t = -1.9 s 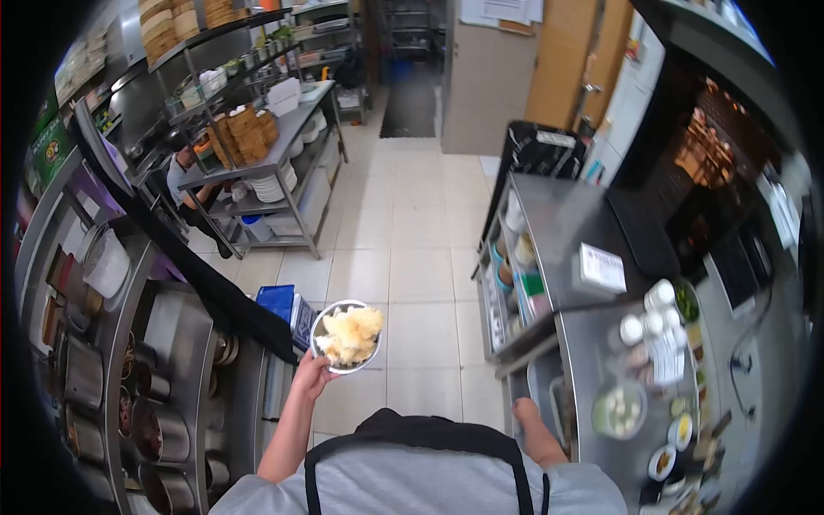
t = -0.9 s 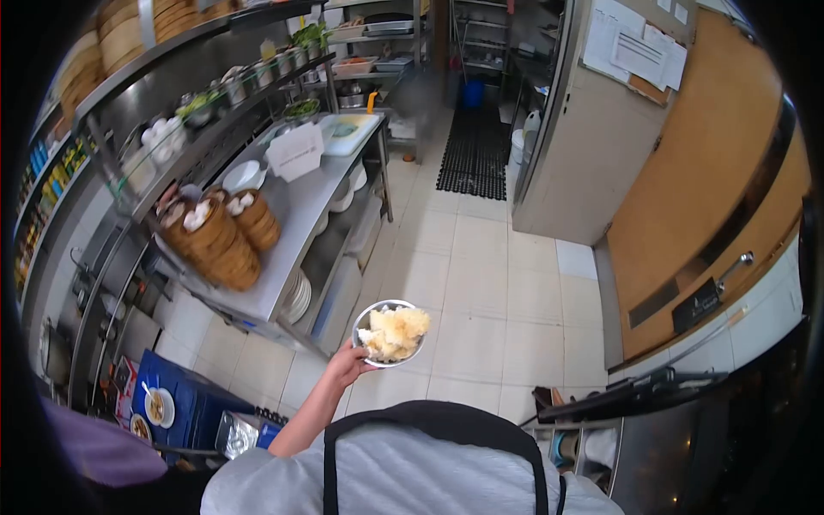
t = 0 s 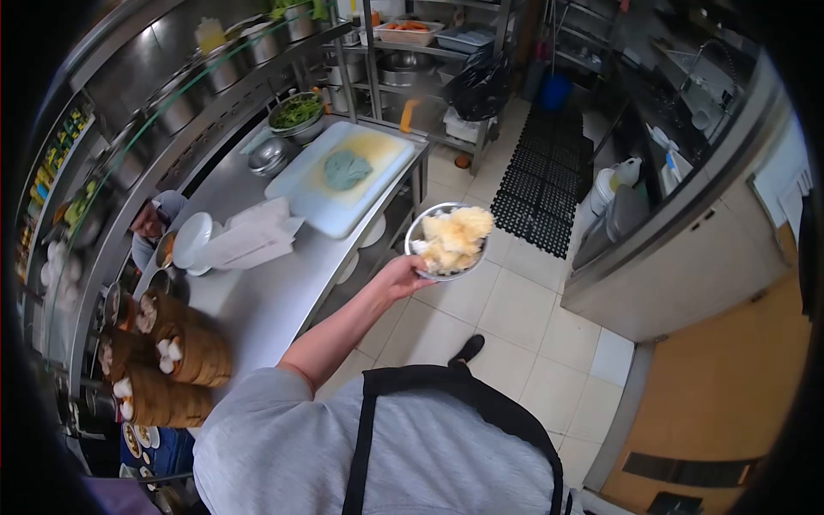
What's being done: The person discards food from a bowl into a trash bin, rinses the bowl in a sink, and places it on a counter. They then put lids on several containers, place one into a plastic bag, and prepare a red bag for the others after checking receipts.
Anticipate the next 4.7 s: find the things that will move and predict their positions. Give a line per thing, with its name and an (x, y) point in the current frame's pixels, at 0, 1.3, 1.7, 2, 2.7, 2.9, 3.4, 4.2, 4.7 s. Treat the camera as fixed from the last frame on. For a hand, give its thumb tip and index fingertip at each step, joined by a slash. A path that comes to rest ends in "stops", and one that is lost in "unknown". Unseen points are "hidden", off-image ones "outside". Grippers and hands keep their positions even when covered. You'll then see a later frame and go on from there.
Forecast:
steel bowl: (447, 242) (374, 73) (431, 66) (514, 82) (588, 92) (591, 78) (640, 92) (658, 126) (652, 132)
clump of leftover rice: (453, 239) (406, 127) (406, 127) hidden hidden hidden hidden hidden hidden
left hand: (424, 265)/(434, 255) (368, 73)/(365, 63) (420, 66)/(420, 67) (506, 71)/(511, 74) (581, 88)/(581, 92) (585, 75)/(585, 78) (634, 86)/(635, 88) (657, 120)/(656, 124) (652, 125)/(650, 127)
right hand: (529, 441)/(527, 444) (559, 217)/(560, 221) (552, 183)/(555, 185) (596, 194)/(597, 198) (620, 106)/(621, 107) (630, 101)/(631, 102) (675, 133)/(676, 135) (701, 159)/(705, 159) (664, 128)/(664, 129)

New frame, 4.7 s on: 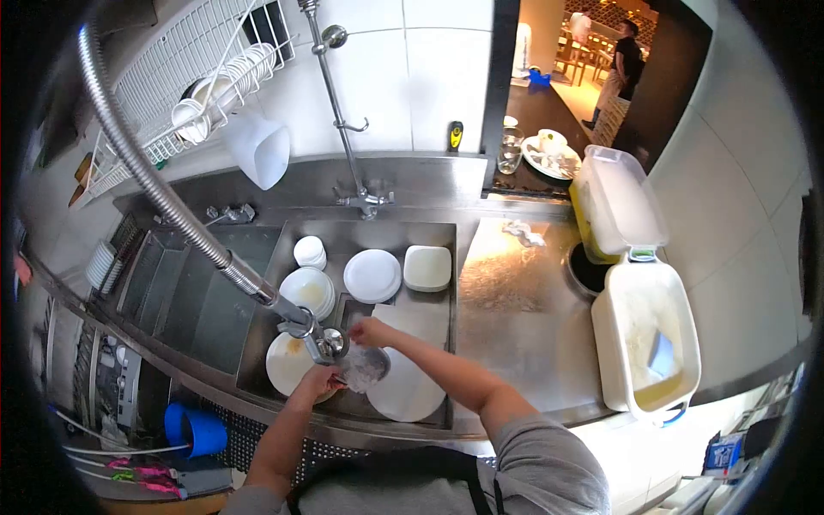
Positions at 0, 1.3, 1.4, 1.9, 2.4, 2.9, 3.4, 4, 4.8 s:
steel bowl: (362, 366) (324, 345) (327, 350) (356, 347) (355, 342) (350, 354) (377, 364) (409, 374) (529, 493)
left hand: (339, 365)/(342, 366) (313, 350)/(312, 333) (314, 359)/(316, 344) (338, 359)/(339, 343) (334, 351)/(338, 339) (332, 361)/(336, 356) (356, 377)/(358, 355) (378, 377)/(402, 367) (506, 489)/(527, 471)
right hand: (355, 336)/(351, 333) (341, 341)/(344, 335) (338, 341)/(342, 335) (351, 344)/(350, 336) (399, 207)/(403, 207) (394, 189)/(399, 191) (427, 346)/(423, 350) (422, 368)/(418, 365) outside

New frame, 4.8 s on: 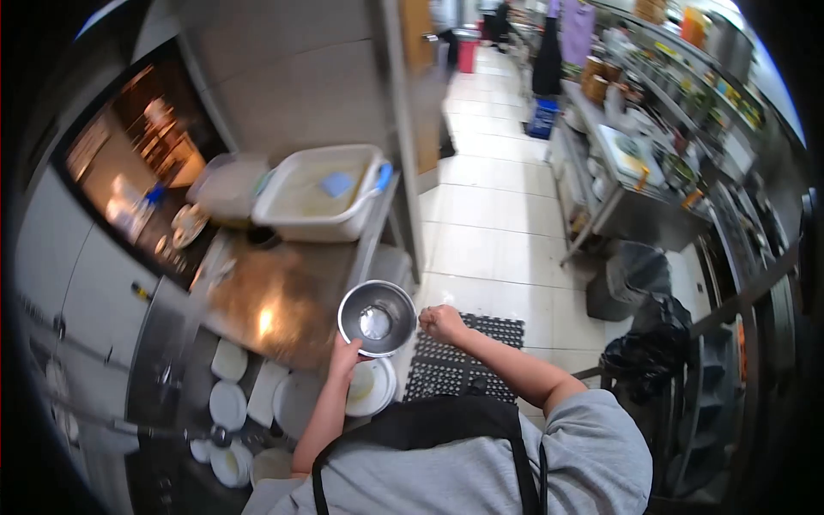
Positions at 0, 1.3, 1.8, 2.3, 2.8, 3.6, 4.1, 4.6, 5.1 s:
steel bowl: (377, 318) (686, 239) (756, 291) (752, 338) hidden hidden hidden hidden hidden
left hand: (360, 338)/(352, 318) (486, 225)/(481, 224) (545, 216)/(539, 215) (571, 202)/(565, 200) (543, 167)/(536, 168) (484, 129)/(476, 131) (461, 129)/(456, 133) (475, 80)/(471, 82) (466, 85)/(461, 87)
right hand: (425, 321)/(428, 324) (681, 245)/(685, 242) (749, 291)/(754, 291) (760, 316)/(762, 319) (678, 127)/(676, 126) (562, 117)/(564, 118) (530, 83)/(529, 82) (556, 128)/(558, 131) (533, 83)/(535, 84)

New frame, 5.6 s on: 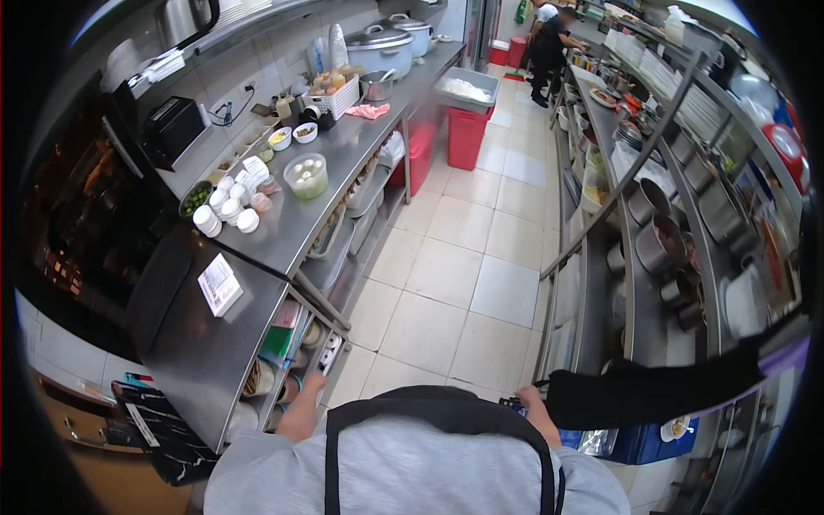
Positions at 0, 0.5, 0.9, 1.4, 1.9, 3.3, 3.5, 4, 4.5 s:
pink cloth: (367, 111) (367, 111) (367, 111) (363, 110) (350, 137) (343, 121) stops
left hand: (331, 376)/(323, 374) (394, 237)/(388, 237) (386, 175)/(385, 178) (367, 131)/(366, 133) (342, 124)/(329, 124) (307, 35)/(302, 31) (309, 11)/(305, 7) outside outside
right hand: (512, 390)/(516, 389) (533, 304)/(537, 306) (426, 149)/(426, 147) (363, 112)/(359, 103) (346, 117)/(340, 122) outside outside stops

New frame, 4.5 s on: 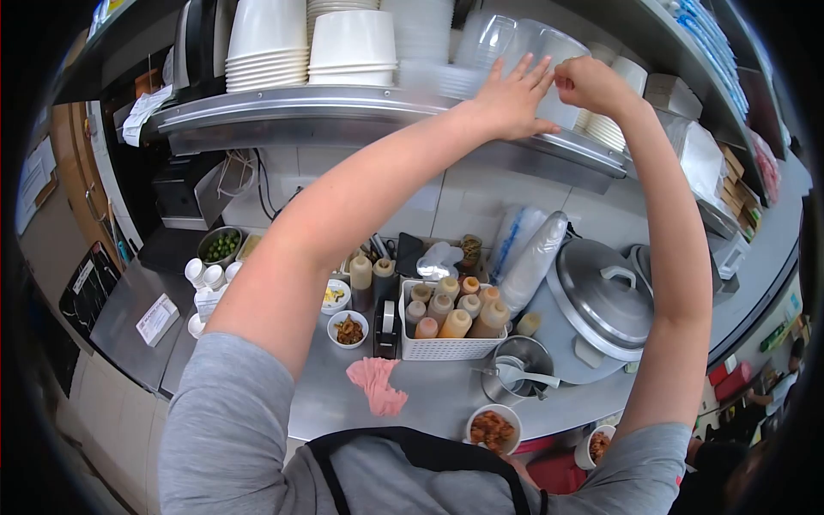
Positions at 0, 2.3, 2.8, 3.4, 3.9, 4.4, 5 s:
clear round plastic lid: hidden (652, 121) (632, 117) (604, 112) (485, 196) (308, 350) (232, 373)
left hand: (555, 126)/(551, 66) (537, 54)/(573, 31) unknown
right hand: (572, 86)/(569, 80) (669, 128)/(672, 124) unknown

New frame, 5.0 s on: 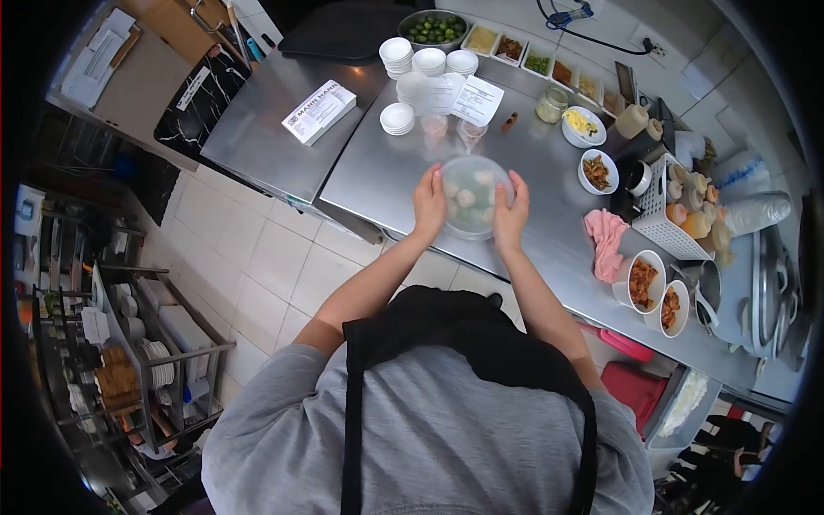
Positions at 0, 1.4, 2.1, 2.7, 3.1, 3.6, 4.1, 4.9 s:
clear round plastic lid: (471, 193) (472, 193) (473, 192) (485, 201) (484, 200) (486, 201) (489, 202) (498, 197)
clear tub of fish ball soup: (470, 202) (472, 199) (472, 199) (484, 207) (484, 206) (485, 207) (488, 208) (496, 202)
left hand: (437, 169)/(440, 163) (463, 146)/(467, 155) (463, 148)/(464, 156) (473, 157)/(474, 163) (474, 157)/(471, 159) (472, 158)/(472, 155) (474, 159)/(476, 159) (475, 158)/(480, 150)
right hand: (501, 181)/(510, 171) (496, 153)/(495, 159) (488, 150)/(495, 160) (498, 157)/(503, 167) (497, 156)/(504, 168) (496, 156)/(507, 166) (518, 175)/(520, 176) (603, 198)/(614, 192)

